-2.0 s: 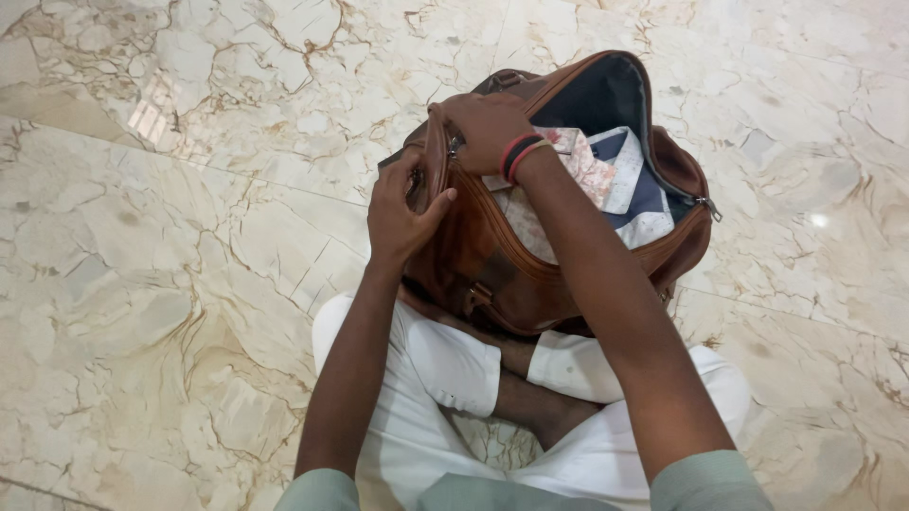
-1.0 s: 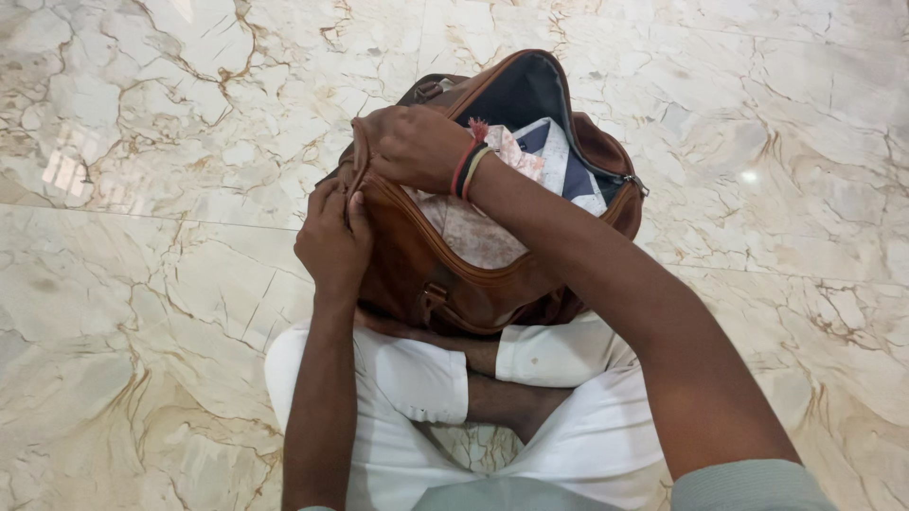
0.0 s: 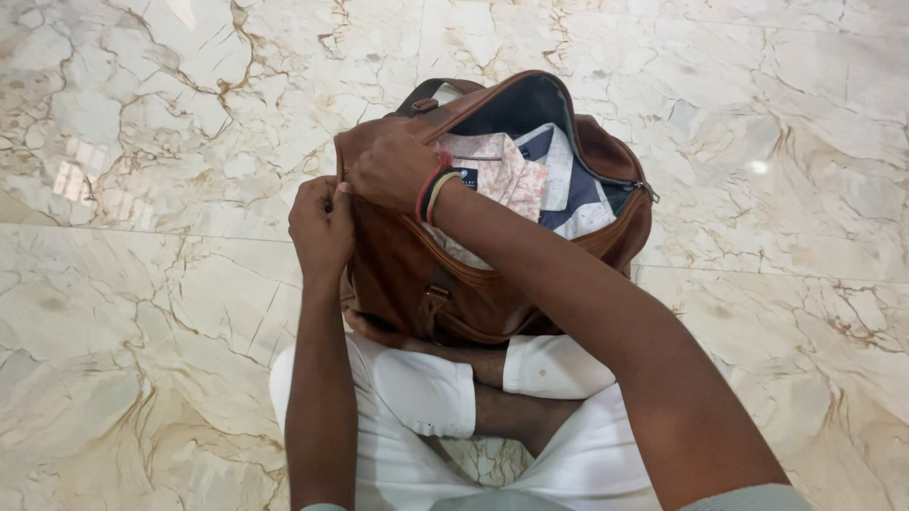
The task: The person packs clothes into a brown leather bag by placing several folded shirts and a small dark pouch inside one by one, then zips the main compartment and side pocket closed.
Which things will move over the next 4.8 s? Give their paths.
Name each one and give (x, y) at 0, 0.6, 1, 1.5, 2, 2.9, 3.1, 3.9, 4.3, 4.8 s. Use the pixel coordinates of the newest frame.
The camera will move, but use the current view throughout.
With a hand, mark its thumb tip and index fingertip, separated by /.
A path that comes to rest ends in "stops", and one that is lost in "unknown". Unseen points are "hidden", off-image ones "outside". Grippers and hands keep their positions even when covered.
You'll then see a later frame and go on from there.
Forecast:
brown leather duffel bag: (491, 216) (498, 218) (496, 208) (489, 216) (503, 230) (511, 203) (497, 208) (498, 216) stops
pink floral folded shirt: (490, 187) (490, 187) (490, 187) (470, 200) (481, 201) (490, 193) (475, 194) (488, 216) (482, 200) (464, 195)
navy and white striped folded shirt: (571, 185) (571, 185) (571, 185) (571, 185) (571, 185) (594, 201) (591, 207) (580, 216) stops
left hand: (343, 183)/(340, 188) (347, 181)/(344, 184) (432, 185)/(425, 162) (534, 250)/(527, 167) (548, 254)/(565, 168) (590, 251)/(597, 206) (580, 252)/(582, 199) (484, 278)/(476, 172) (458, 253)/(408, 142) (405, 211)/(398, 205)
right hand: (362, 184)/(386, 181) (364, 195)/(362, 172) (634, 181)/(652, 182) (636, 180)/(651, 190) (651, 197)/(663, 194) (600, 135)/(606, 145) (597, 158)/(607, 154) (509, 251)/(524, 161) (494, 201)/(517, 141) (488, 171)/(506, 120)

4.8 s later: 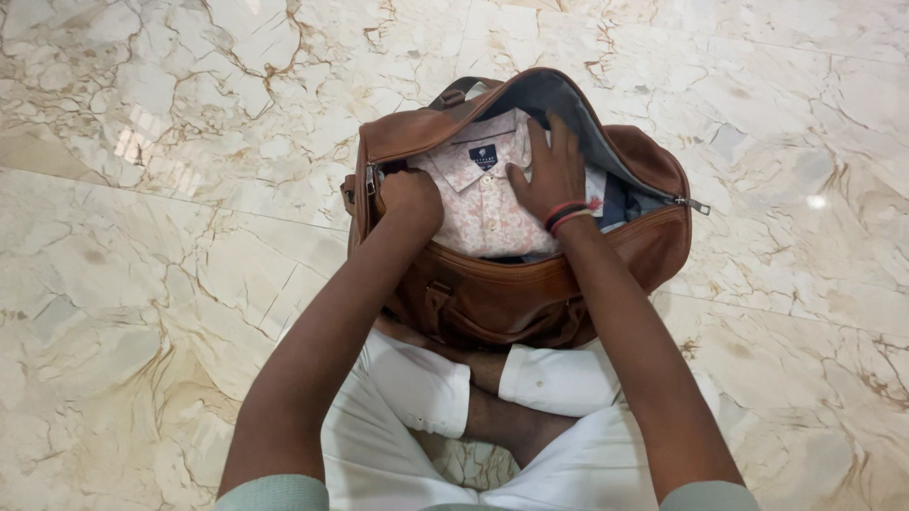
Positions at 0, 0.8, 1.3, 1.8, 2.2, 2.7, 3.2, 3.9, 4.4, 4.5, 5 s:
brown leather duffel bag: (518, 213) (518, 213) (518, 213) (512, 210) (517, 216) (502, 198) (508, 198) (511, 207) (511, 204) (508, 204) (517, 208)
pink floral folded shirt: (483, 187) (487, 178) (487, 176) (489, 181) (489, 182) (502, 177) (499, 174) (491, 192) (513, 235) stops
left hand: (426, 201)/(421, 195) (403, 171)/(405, 163) (397, 158)/(398, 155) (418, 163)/(413, 146) (461, 195)/(435, 193) (429, 145)/(404, 112) (419, 140)/(415, 133) (425, 152)/(420, 139) (415, 259)/(412, 219) (417, 261)/(412, 230) (446, 298)/(428, 256)
right hand: (510, 168)/(533, 119) (485, 213)/(478, 174) (485, 212)/(483, 174) (495, 209)/(480, 174) (458, 220)/(473, 163) (434, 189)/(421, 165) (432, 194)/(420, 165) (462, 187)/(486, 150) (506, 207)/(499, 169) (513, 210)/(500, 175) (536, 251)/(519, 212)

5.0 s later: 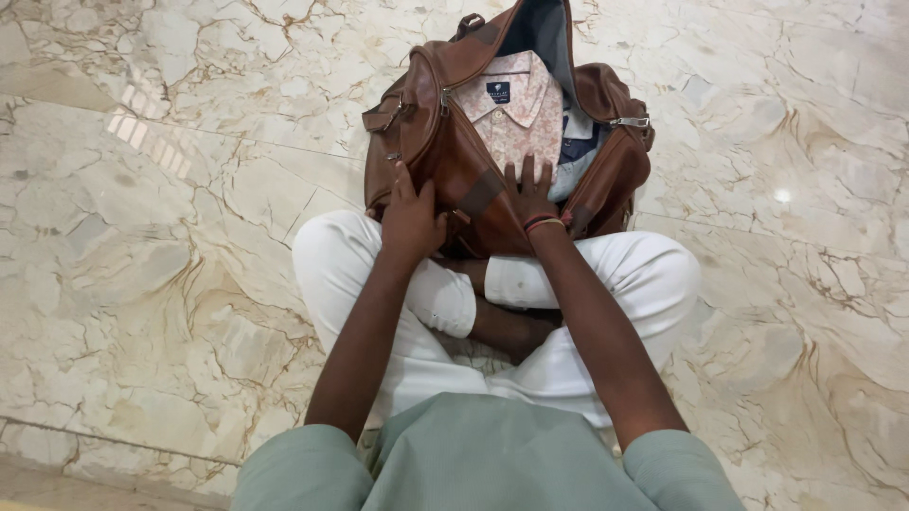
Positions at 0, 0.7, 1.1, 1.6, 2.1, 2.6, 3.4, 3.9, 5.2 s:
brown leather duffel bag: (507, 139) (498, 161) (499, 155) (502, 151) (502, 153) (508, 156) (510, 158) (512, 168) (515, 175)
left hand: (444, 219)/(429, 179) (530, 359)/(555, 305) (512, 285)/(501, 276) (513, 285)/(503, 294) (520, 290)/(499, 298) (518, 297)/(501, 300) (408, 162)/(394, 159) (405, 187)/(391, 187) (392, 177)/(372, 182)
right hand: (521, 200)/(506, 164) (473, 239)/(480, 226) (473, 232)/(483, 227) (478, 225)/(482, 218) (479, 222)/(483, 221) (486, 214)/(485, 214) (595, 181)/(603, 156) (621, 230)/(632, 217) (644, 234)/(653, 223)

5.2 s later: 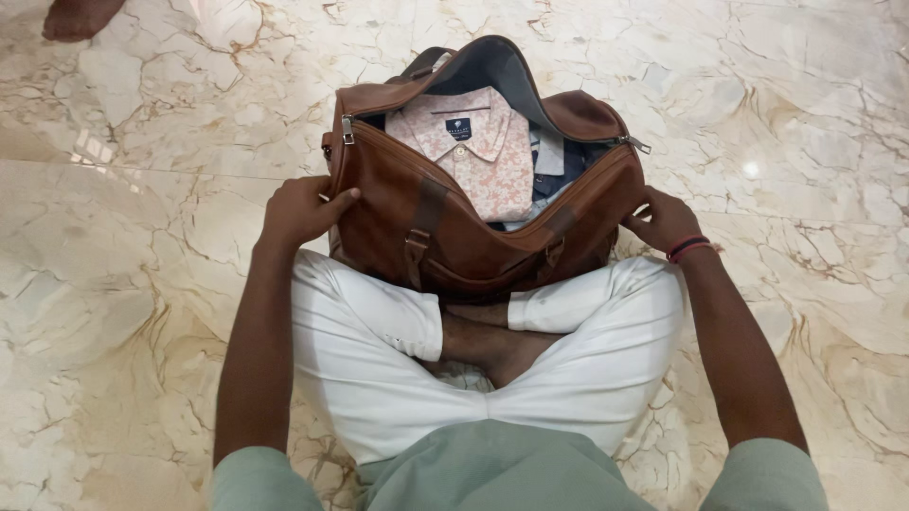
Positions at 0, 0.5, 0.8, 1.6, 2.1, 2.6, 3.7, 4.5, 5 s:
brown leather duffel bag: (486, 173) (484, 165) (480, 185) (476, 183) (476, 173) (469, 179) (443, 160) (471, 179) (471, 178)
pink floral folded shirt: (472, 153) (472, 153) (472, 153) (472, 153) (472, 153) (472, 153) (444, 143) (442, 168) (443, 173)
left hand: (356, 194)/(337, 200) (364, 142)/(339, 160) (311, 153)/(295, 179) (320, 157)/(310, 189) (328, 158)/(299, 134) (397, 172)/(401, 164) (388, 227)/(386, 217) (383, 94)/(383, 99) (379, 86)/(379, 86)
right hand: (624, 220)/(633, 207) (609, 207)/(624, 205) (652, 207)/(655, 209) (516, 170)/(515, 159) (494, 228)/(494, 218) (503, 175)/(505, 168) (373, 190)/(360, 158) (398, 170)/(412, 123) (426, 153)/(432, 116)

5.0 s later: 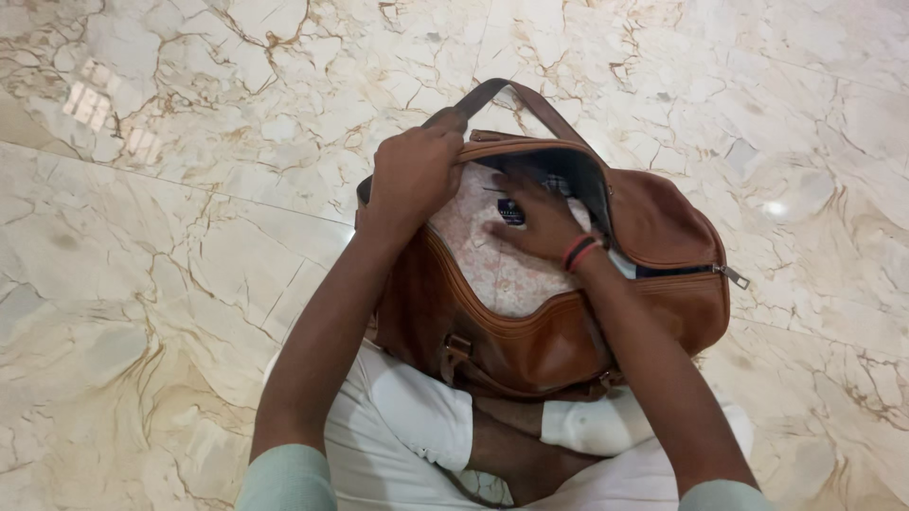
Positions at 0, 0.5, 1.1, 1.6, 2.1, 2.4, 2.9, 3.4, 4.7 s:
pink floral folded shirt: (504, 244) (516, 246) (516, 246) (516, 246) (516, 246) (516, 246) (516, 246) (505, 256) (491, 328)
navy and white striped folded shirt: (611, 253) (616, 249) (608, 236) (621, 243) (629, 260) (622, 256) (630, 254) (614, 286) (579, 283)
left hand: (455, 153)/(453, 151) (602, 213)/(621, 203) (583, 201)/(577, 172) (561, 190)/(562, 179) (580, 219)/(572, 195) (590, 220)/(606, 199) (584, 196)/(585, 178) (609, 209)/(573, 204) (522, 367)/(526, 351)
right hand: (490, 223)/(501, 171) (634, 191)/(642, 163) (588, 261)/(624, 191) (618, 254)/(623, 230) (611, 278)/(639, 245) (615, 266)/(635, 231) (620, 263)/(635, 233) (606, 316)/(609, 302) (588, 295)/(582, 258)

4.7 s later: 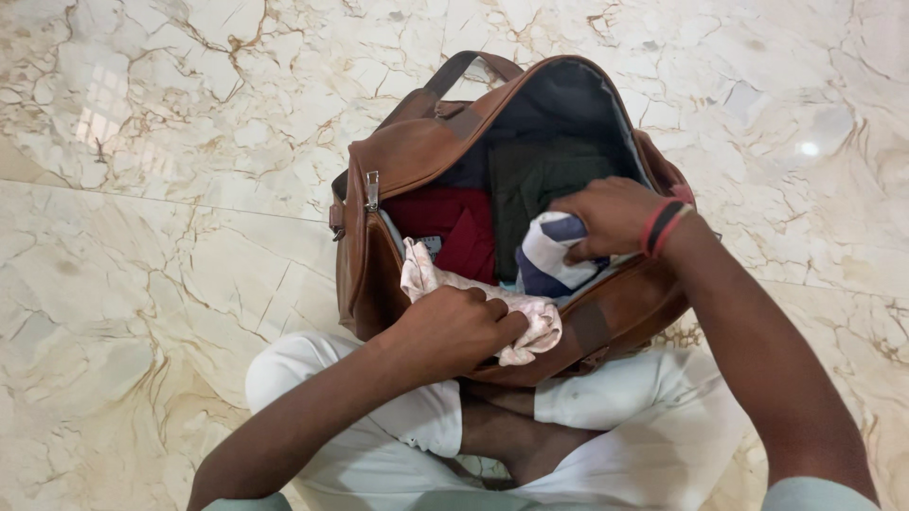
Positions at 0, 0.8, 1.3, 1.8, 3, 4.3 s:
pink floral folded shirt: (476, 305) (480, 304) (481, 304) (475, 312) (471, 309) (515, 249)
navy and white striped folded shirt: (557, 253) (562, 213) (566, 206) (593, 202) stops
left hand: (499, 341)/(503, 325) (496, 348)/(501, 331) (503, 354)/(505, 333) (503, 360)/(500, 345) (498, 350)/(500, 336) (519, 176)/(496, 126)
right hand: (569, 265)/(562, 228) (544, 223)/(566, 168) (501, 220)/(521, 141) (439, 250)/(434, 198) (411, 216)/(417, 157) (525, 230)/(523, 180)

